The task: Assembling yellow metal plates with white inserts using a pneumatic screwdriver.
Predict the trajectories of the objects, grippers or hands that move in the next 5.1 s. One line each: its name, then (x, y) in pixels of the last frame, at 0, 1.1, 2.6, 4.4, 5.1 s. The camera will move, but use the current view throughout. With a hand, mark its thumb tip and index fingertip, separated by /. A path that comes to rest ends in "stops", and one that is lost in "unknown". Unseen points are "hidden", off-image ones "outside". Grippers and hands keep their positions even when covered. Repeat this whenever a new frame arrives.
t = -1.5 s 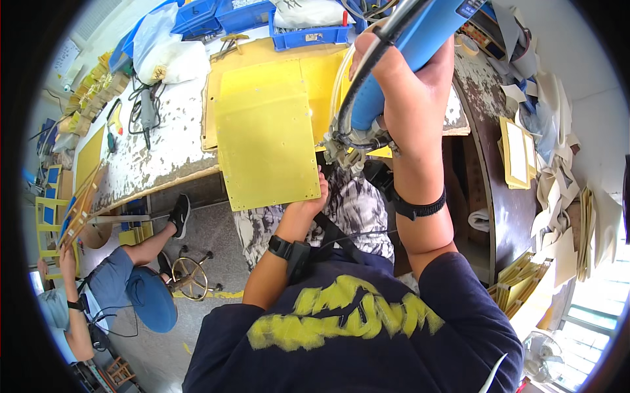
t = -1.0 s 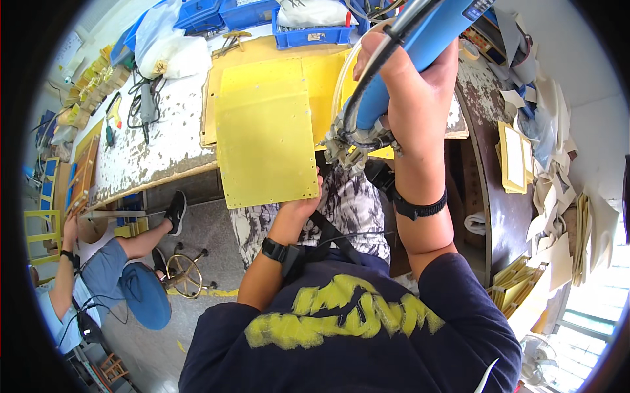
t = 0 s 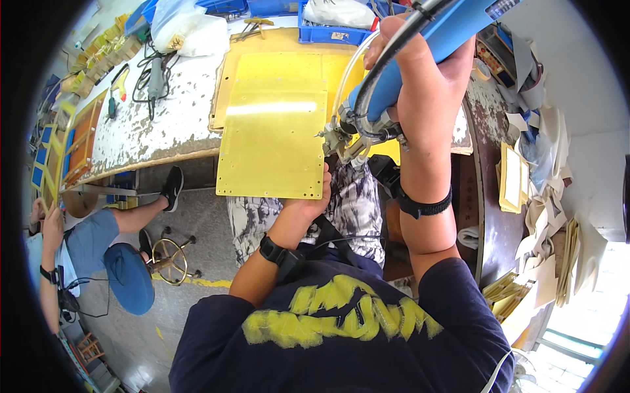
blue pneumatic screwdriver: (408, 57) (397, 51) (403, 50) (460, 87) (467, 113)
yellow plate with white insert: (273, 141) (268, 142) (264, 143) (249, 138) (249, 138)
left hand: (309, 161)/(315, 164) (312, 159)/(320, 162) (313, 158)/(326, 163) (312, 168)/(315, 171) (286, 183)/(295, 187)
right hand: (404, 27)/(404, 20) (362, 31)/(407, 1) (368, 30)/outside (446, 65)/(467, 40) (457, 91)/(467, 66)

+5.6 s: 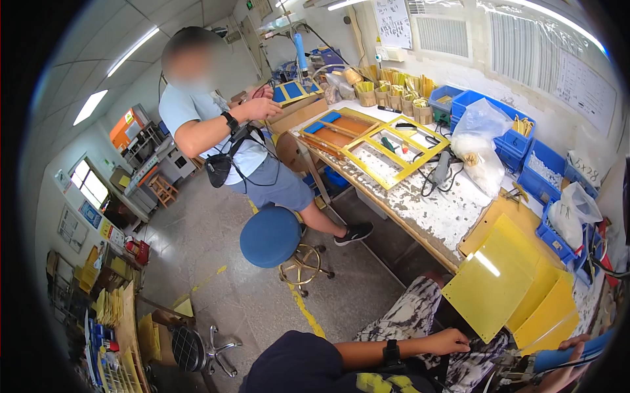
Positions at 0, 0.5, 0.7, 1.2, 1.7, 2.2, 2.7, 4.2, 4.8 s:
blue pneumatic screwdriver: (576, 354) (572, 359) (571, 336) (565, 327) (562, 323) (557, 325) (555, 323) (586, 350) (578, 332)
left hand: (468, 347)/(460, 351) (463, 356)/(462, 354) (458, 339)/(458, 340) (479, 348)/(480, 345) (483, 345)/(483, 342) (483, 347)/(482, 342) (482, 347)/(481, 343) (453, 311)/(459, 315) (459, 323)/(458, 322)
right hand: (586, 338)/(581, 338) (581, 346)/(588, 336) (587, 317)/(596, 300) (585, 300)/(599, 292) (578, 298)/(596, 288) (570, 300)/(594, 287) (565, 301)/(592, 286) unknown

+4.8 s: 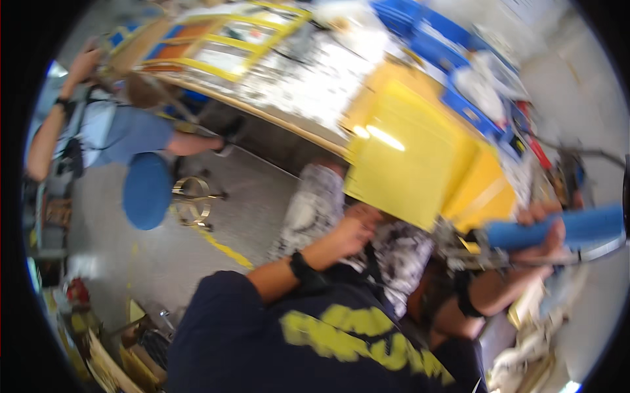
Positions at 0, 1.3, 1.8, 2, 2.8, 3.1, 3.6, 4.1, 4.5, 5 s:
blue pneumatic screwdriver: (541, 232) (502, 178) (496, 180) (499, 182) (544, 238) (532, 219) (500, 157) (526, 175) (533, 217) (528, 220)
handful of metal screws: hidden (373, 229) (373, 229) (375, 226) (348, 224) (347, 216) (342, 216) (342, 217) hidden hidden
left hand: (374, 214)/(372, 212) (385, 213)/(388, 210) (386, 212)/(387, 213) (388, 210)/(389, 212) (356, 206)/(367, 210) (350, 198)/(356, 202) (345, 191)/(352, 194) (353, 196)/(358, 202) (377, 224)/(390, 223) (381, 221)/(386, 224)
right hand: (555, 224)/(573, 196) (505, 151)/(538, 131) (489, 158)/(526, 134) (492, 160)/(528, 135) (562, 222)/(576, 195) (558, 198)/(573, 172) (529, 115)/(550, 99) (580, 127)/(576, 113) (595, 198)/(593, 159) (587, 207)/(590, 166)

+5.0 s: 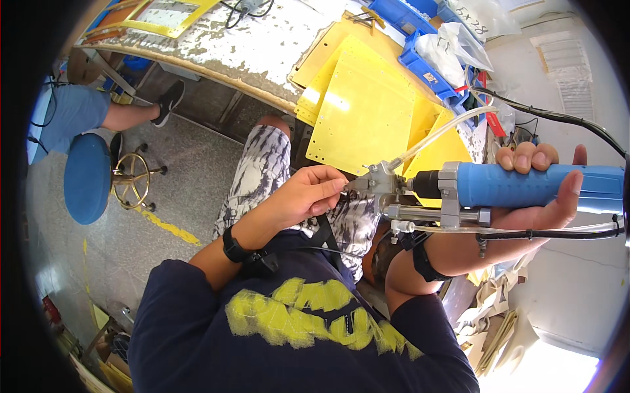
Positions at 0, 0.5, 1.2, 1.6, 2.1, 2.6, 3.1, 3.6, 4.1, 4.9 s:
blue pneumatic screwdriver: (512, 185) (493, 162) (442, 83) (432, 87) (415, 87) (401, 88) (415, 93) (580, 174) (580, 226) (581, 218)
yellow plate with white insert: (361, 118) (361, 118) (360, 102) (361, 102) (360, 102) (359, 101) (364, 105) (369, 116) (378, 119) (378, 119)
handful of metal screws: hidden hidden (295, 177) (296, 179) (296, 177) (297, 177) (300, 179) (291, 137) (278, 71) (442, 37)
left hand: (338, 182)/(344, 185) (330, 179)/(338, 181) (304, 147)/(308, 153) (304, 148)/(308, 156) (304, 149)/(309, 155) (305, 149)/(310, 156) (308, 148)/(313, 156) (299, 143)/(302, 148) (283, 36)/(283, 60) (456, 33)/(453, 44)
right hand: (579, 181)/(573, 143) (567, 145)/(566, 116) (476, 48)/(505, 42) (468, 59)/(502, 53) (458, 62)/(496, 56) (448, 66)/(492, 58) (448, 70)/(490, 65) (578, 152)/(578, 135) (560, 217)/(563, 204) (502, 255)/(503, 246)

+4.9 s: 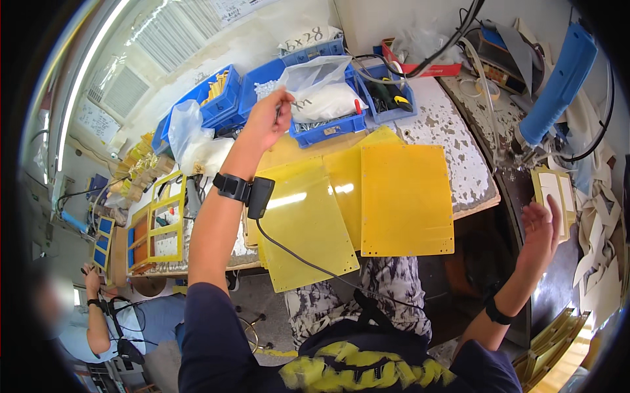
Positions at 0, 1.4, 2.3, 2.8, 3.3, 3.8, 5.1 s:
yellow plate with white insert: (303, 226) (303, 226) (241, 171) (294, 240) (340, 254) (338, 255) (411, 200)
stack of yellow plates: (271, 211) (271, 211) (271, 211) (271, 211) (271, 211) (271, 211) (300, 212)
left hand: (283, 91)/(293, 101) (291, 147)/(295, 132) (196, 189)/(195, 179) (238, 220)/(243, 198) (226, 229)/(232, 201) (300, 302)/(290, 267) (280, 257)/(297, 256)
right hand: (548, 213)/(546, 196) (512, 251)/(512, 240) (374, 306)/(370, 300) (369, 317)/(366, 309) (378, 297)/(374, 272) (370, 298)/(357, 276) (429, 272)/(427, 248)

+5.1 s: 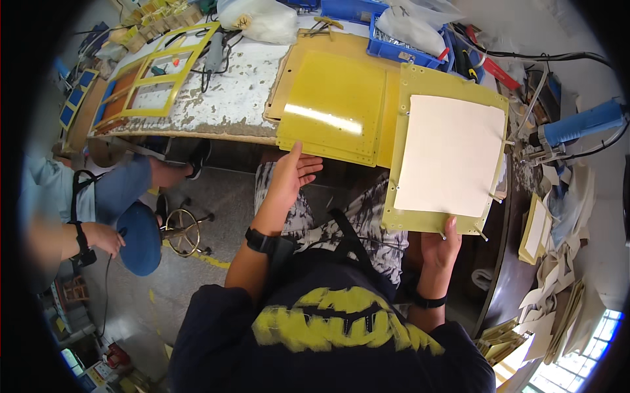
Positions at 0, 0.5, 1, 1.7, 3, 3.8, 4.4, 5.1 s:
yellow plate with white insert: (448, 152) (442, 153) (409, 120) (341, 117) stops
stack of yellow plates: (333, 110) (325, 125) (275, 128) (218, 125) (264, 200) (281, 159) (229, 123) (250, 116)
left hand: (296, 145)/(311, 152) (297, 164)/(308, 171) (239, 167)/(242, 156) (196, 195)/(197, 174) (251, 212)/(244, 198) (255, 214)/(261, 189) (204, 148)/(212, 138) (225, 138)/(231, 131)
right hand: (451, 219)/(449, 198) (454, 212)/(449, 193) (434, 177)/(418, 161) (349, 169)/(333, 187) (294, 208)/(295, 201) (309, 190)/(312, 166) (330, 225)/(325, 219) (343, 224)/(338, 218)

